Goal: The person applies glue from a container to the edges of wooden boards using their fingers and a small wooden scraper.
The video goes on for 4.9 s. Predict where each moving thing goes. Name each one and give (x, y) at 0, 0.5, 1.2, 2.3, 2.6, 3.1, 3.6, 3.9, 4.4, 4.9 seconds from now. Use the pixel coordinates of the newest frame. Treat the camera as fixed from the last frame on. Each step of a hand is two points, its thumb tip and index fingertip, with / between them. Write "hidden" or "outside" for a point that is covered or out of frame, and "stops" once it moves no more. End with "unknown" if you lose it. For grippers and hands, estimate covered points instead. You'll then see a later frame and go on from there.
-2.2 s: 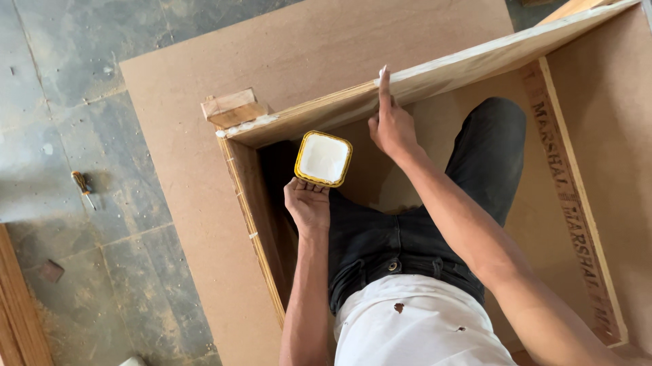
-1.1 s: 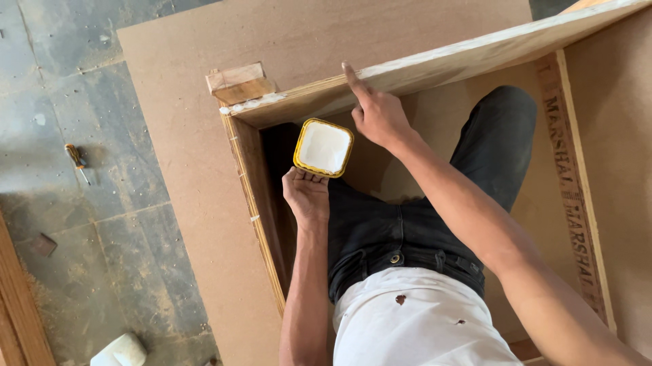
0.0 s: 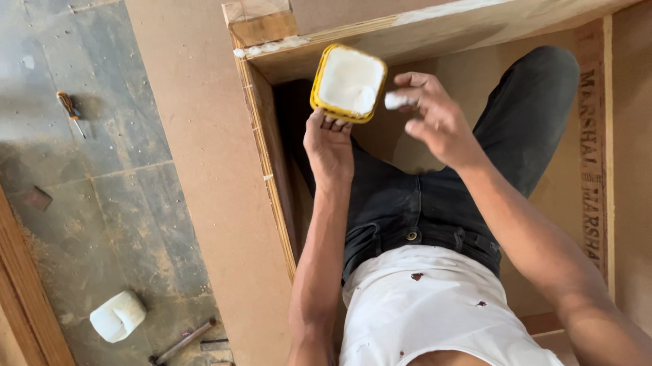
yellow square glue container: (348, 83) (324, 108) (313, 111) (306, 117) (300, 119) (294, 121) (279, 134) (271, 146) (267, 143) (273, 140)
left hand: (315, 111)/(327, 104) (293, 133)/(303, 130) (284, 140)/(293, 136) (275, 146)/(285, 140) (270, 150)/(278, 141) (266, 154)/(274, 143) (251, 171)/(259, 161) (241, 186)/(249, 171) (238, 184)/(246, 167) (243, 181)/(251, 170)
right hand: (410, 126)/(395, 94) (381, 77)/(400, 25) (363, 66)/(370, 18) (357, 72)/(374, 16) (343, 76)/(345, 26) (326, 79)/(332, 21) (331, 84)/(327, 28) (325, 78)/(319, 26) (325, 87)/(302, 42) (333, 68)/(317, 18)

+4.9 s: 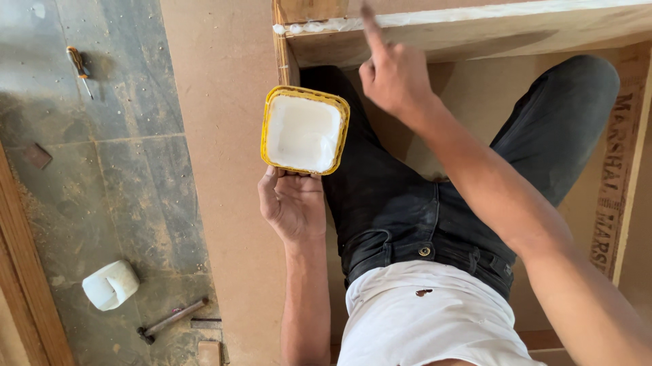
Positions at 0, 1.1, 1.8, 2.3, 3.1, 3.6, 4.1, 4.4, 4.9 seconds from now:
yellow square glue container: (305, 130) (270, 128) (268, 109) (331, 90) (243, 169) (248, 164) (253, 154) (248, 161) (248, 159)
left hand: (269, 170)/(277, 159) (240, 173)/(248, 153) (241, 163)/(249, 139) (312, 133)/(310, 121) (230, 220)/(240, 208) (238, 217)/(249, 194) stops
right hand: (372, 60)/(367, 3) (358, 82)/(353, 26) (349, 101)/(344, 41) (341, 180)/(339, 99) (327, 96)/(301, 45) (324, 96)/(301, 51) (316, 131)/(281, 107) (318, 56)/(280, 15) (315, 58)/(273, 13)

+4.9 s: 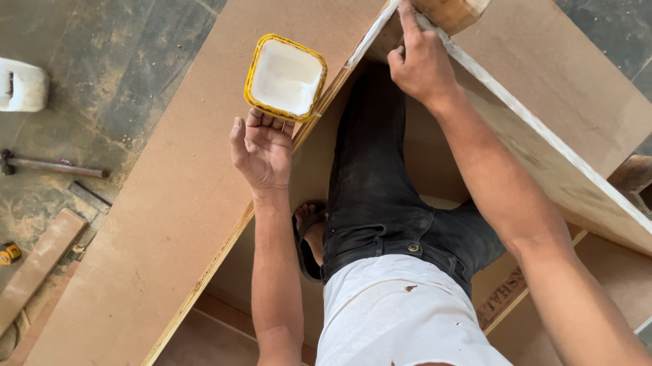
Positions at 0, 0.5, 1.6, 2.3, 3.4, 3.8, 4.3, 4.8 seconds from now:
yellow square glue container: (285, 78) (288, 76) (257, 100) (240, 102) (218, 121) (211, 136) stops
left hand: (236, 123)/(259, 105) (238, 120)/(260, 107) (215, 150)/(238, 133) (204, 152)/(227, 135) (186, 177)/(209, 158) (183, 191)/(204, 169) stops
right hand: (400, 48)/outside (392, 67)/(391, 12) (381, 81)/(373, 31) (355, 132)/(332, 96) (322, 162)/(295, 124) (323, 176)/(294, 145) (315, 185)/(287, 153) (303, 192)/(274, 156)

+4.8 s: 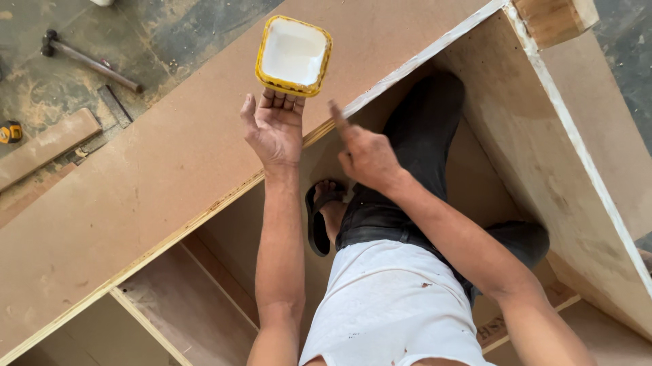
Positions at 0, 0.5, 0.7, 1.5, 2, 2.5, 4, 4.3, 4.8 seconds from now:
yellow square glue container: (293, 56) (302, 58) (308, 62) (315, 67) (304, 64) (257, 224) (194, 229) (188, 234) (180, 243)
left hand: (247, 96)/(272, 86) (251, 94)/(277, 86) (256, 97)/(281, 88) (260, 90)/(286, 84) (245, 98)/(275, 91) (216, 281)/(230, 253) (178, 270)/(185, 260) (171, 275)/(178, 268) (165, 283)/(172, 274)
right hand: (350, 150)/(346, 98) (415, 115)/(398, 77) (470, 87)/(486, 32) (491, 36)/outside (472, 59)/(500, 0) (379, 203)/(379, 158) (317, 187)/(316, 137) (331, 142)/(344, 107) (320, 159)/(324, 122)

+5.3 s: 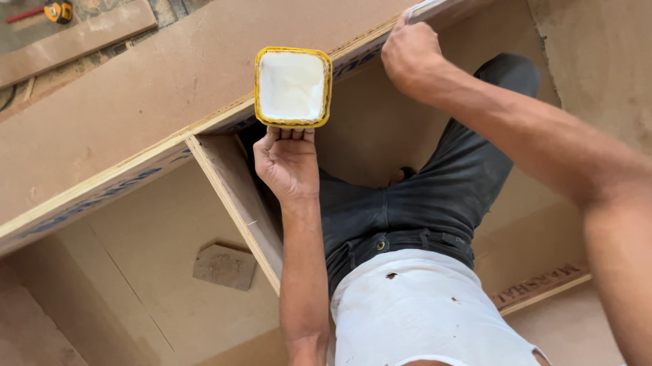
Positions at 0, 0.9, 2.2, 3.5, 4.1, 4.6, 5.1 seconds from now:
yellow square glue container: (292, 87) (322, 78) (286, 98) (249, 122) (255, 116) (266, 111) (260, 115)
left hand: (267, 131)/(274, 122) (290, 116)/(303, 109) (261, 139)/(271, 132) (230, 162)/(239, 152) (235, 158)/(245, 147) (246, 150)/(255, 139) (244, 156)/(251, 142)
right hand: (405, 54)/(402, 27) (452, 28)/outside (389, 73)/(392, 20) (348, 91)/(344, 39) (344, 82)/(336, 31) (405, 43)/outside (363, 87)/(366, 35)

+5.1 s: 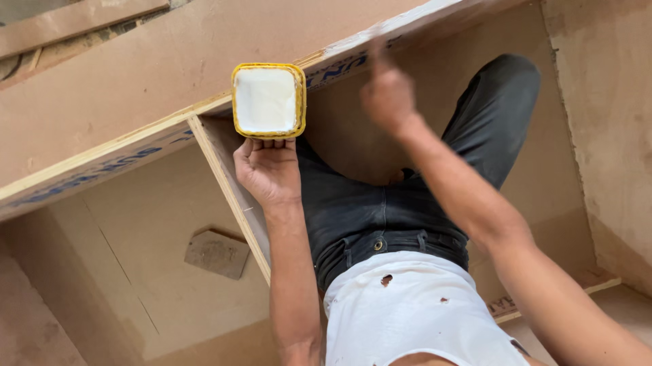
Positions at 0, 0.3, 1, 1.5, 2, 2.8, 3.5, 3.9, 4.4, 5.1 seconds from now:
yellow square glue container: (268, 101) (248, 106) (250, 105) (240, 89) (215, 58) (184, 112) (180, 124) (177, 131) (173, 134) (167, 142)
left hand: (248, 140)/(256, 127) (228, 147)/(235, 128) (230, 144)/(233, 138) (224, 129)/(228, 123) (194, 111)/(211, 101) (163, 158)/(176, 143) (161, 169)/(170, 153) (154, 174)/(164, 154) (151, 177)/(162, 159) (152, 187)/(160, 168)
right hand: (373, 83)/(380, 29) (357, 81)/(365, 24) (295, 127)/(277, 80) (271, 153)/(262, 87) (315, 99)/(291, 58) (320, 102)/(325, 47) (295, 93)/(289, 55) (325, 92)/(330, 33) (290, 116)/(286, 65) (273, 133)/(253, 87)

